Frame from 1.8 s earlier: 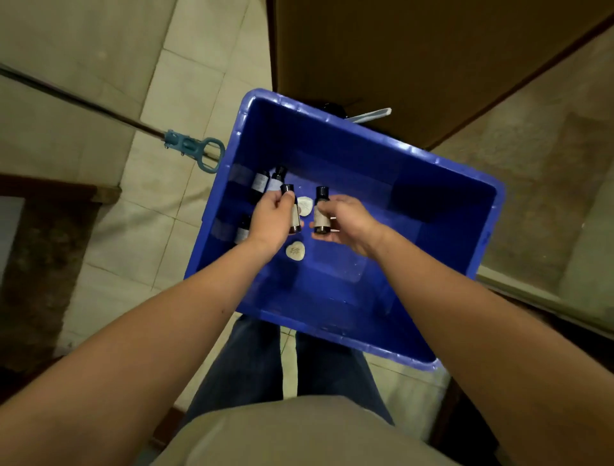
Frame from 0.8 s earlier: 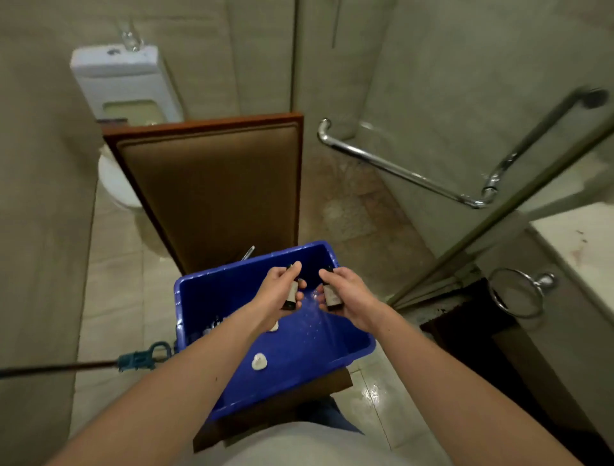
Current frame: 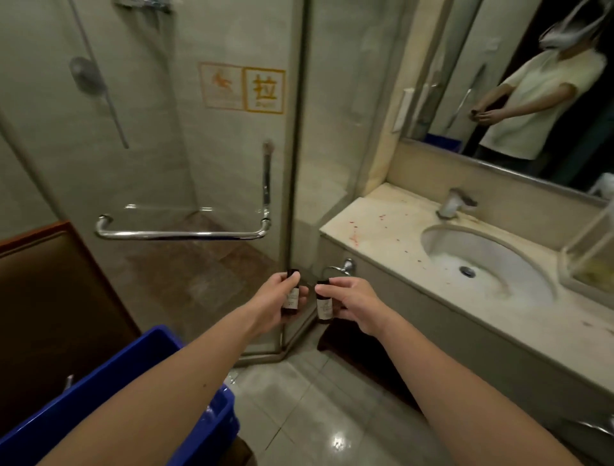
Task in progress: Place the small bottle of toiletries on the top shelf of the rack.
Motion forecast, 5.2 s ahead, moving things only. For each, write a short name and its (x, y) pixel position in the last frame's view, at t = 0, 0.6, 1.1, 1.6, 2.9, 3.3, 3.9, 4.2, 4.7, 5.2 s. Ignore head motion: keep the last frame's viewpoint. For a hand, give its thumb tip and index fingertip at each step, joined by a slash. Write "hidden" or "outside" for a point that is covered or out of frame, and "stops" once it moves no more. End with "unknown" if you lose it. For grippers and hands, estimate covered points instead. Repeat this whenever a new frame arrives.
small dark toiletry bottle with beige label: (292, 293) (457, 273) (603, 273) outside outside outside outside outside outside outside
small dark toiletry bottle with beige label: (324, 302) (500, 284) outside outside outside outside outside outside outside outside
left hand: (300, 273)/(300, 277) (477, 270)/(475, 261) outside outside outside outside outside outside outside (576, 205)/(570, 185)
right hand: (313, 290)/(320, 284) (490, 278)/(496, 270) outside outside outside outside outside outside outside (598, 207)/(591, 190)

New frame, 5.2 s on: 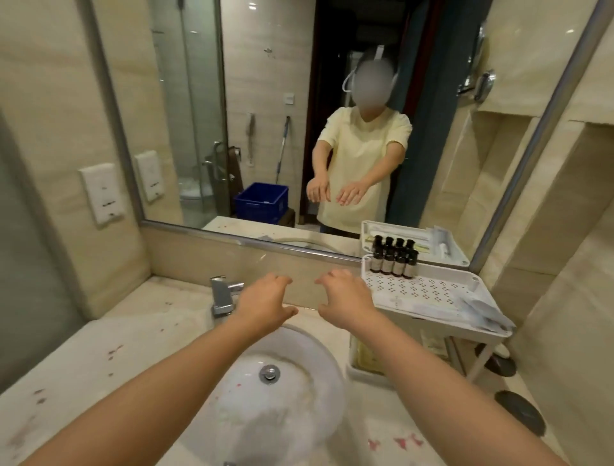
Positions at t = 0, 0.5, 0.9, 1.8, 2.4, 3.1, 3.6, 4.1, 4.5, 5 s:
left hand: (299, 304)/(292, 273) (149, 384)/(139, 343) outside unknown
right hand: (322, 302)/(315, 276) (174, 372)/(167, 335) outside unknown

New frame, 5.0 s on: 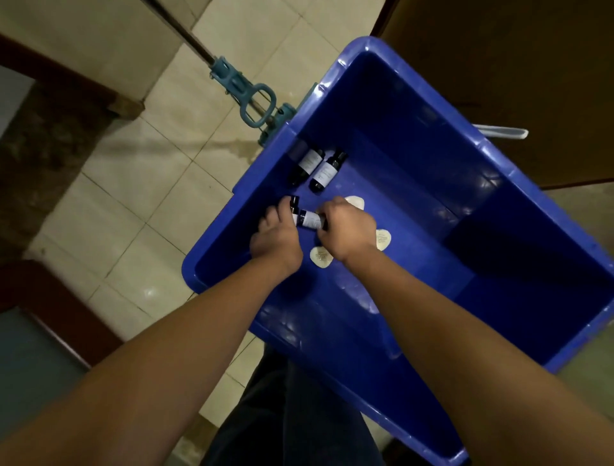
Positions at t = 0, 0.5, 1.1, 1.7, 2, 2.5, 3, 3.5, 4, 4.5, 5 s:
small dark toiletry bottle with white label: (294, 208) (301, 216) (308, 229) (372, 329) outside hidden hidden hidden hidden hidden hidden
small dark toiletry bottle with white label: (311, 220) (327, 224) (328, 267) outside hidden hidden hidden hidden hidden hidden hidden
left hand: (289, 244)/(284, 198) (298, 229)/(290, 210) (300, 235)/(311, 236) (388, 341)/(380, 305) unknown
right hand: (330, 224)/(322, 221) (339, 234)/(338, 234) (336, 263)/(322, 266) (412, 425)/(402, 443) unknown

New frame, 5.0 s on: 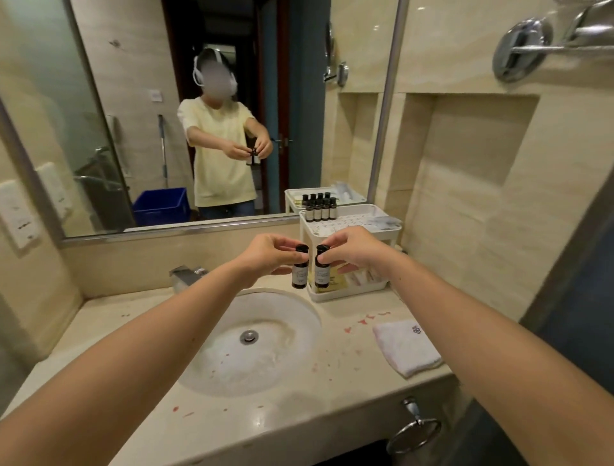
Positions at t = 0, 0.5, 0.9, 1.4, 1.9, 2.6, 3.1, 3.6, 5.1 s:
small dark toiletry bottle with white label: (300, 268) (328, 240) (347, 210) (346, 201) (341, 206) (340, 207) (342, 206) (342, 206) hidden
small dark toiletry bottle with white label: (322, 268) (350, 237) (364, 200) (363, 191) (356, 196) (352, 199) (352, 198) (353, 197) hidden
left hand: (307, 259)/(306, 249) (336, 231)/(335, 222) (353, 203)/(351, 196) (351, 195)/(348, 190) (346, 199)/(343, 193) (342, 196)/(340, 189) (337, 205)/(331, 196) (291, 236)/(276, 220) outside
right hand: (318, 259)/(318, 251) (346, 234)/(345, 226) (359, 202)/(357, 196) (356, 196)/(355, 190) (350, 202)/(349, 196) (350, 200)/(346, 194) (346, 206)/(338, 194) (307, 232)/(297, 217) outside

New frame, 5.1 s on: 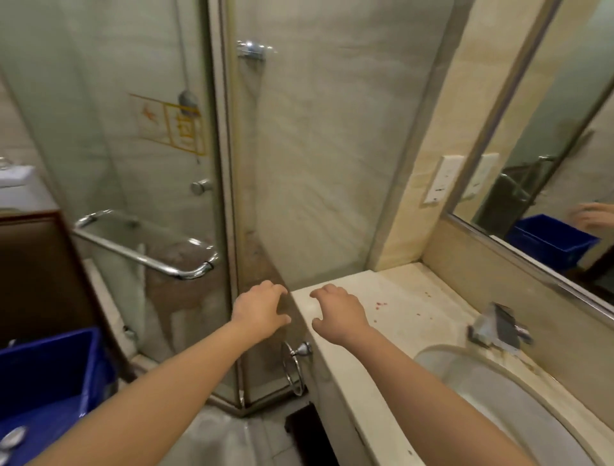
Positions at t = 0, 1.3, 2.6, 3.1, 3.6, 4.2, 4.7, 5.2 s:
left hand: (292, 316)/(286, 288) outside outside outside outside outside outside outside
right hand: (316, 317)/(312, 291) (59, 436)/(26, 406) outside outside outside outside outside outside

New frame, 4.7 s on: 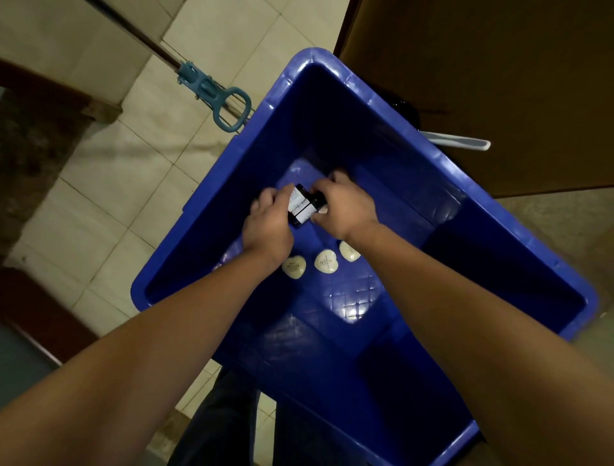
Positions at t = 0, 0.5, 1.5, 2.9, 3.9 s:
small dark toiletry bottle with white label: (296, 199) (302, 207) (334, 295) hidden hidden
small dark toiletry bottle with white label: (307, 210) (312, 223) (358, 329) hidden hidden
left hand: (277, 224)/(288, 183) (292, 220)/(292, 195) (348, 285)/(349, 287) unknown
right hand: (314, 212)/(312, 192) (315, 232)/(320, 214) (369, 312)/(362, 308) unknown

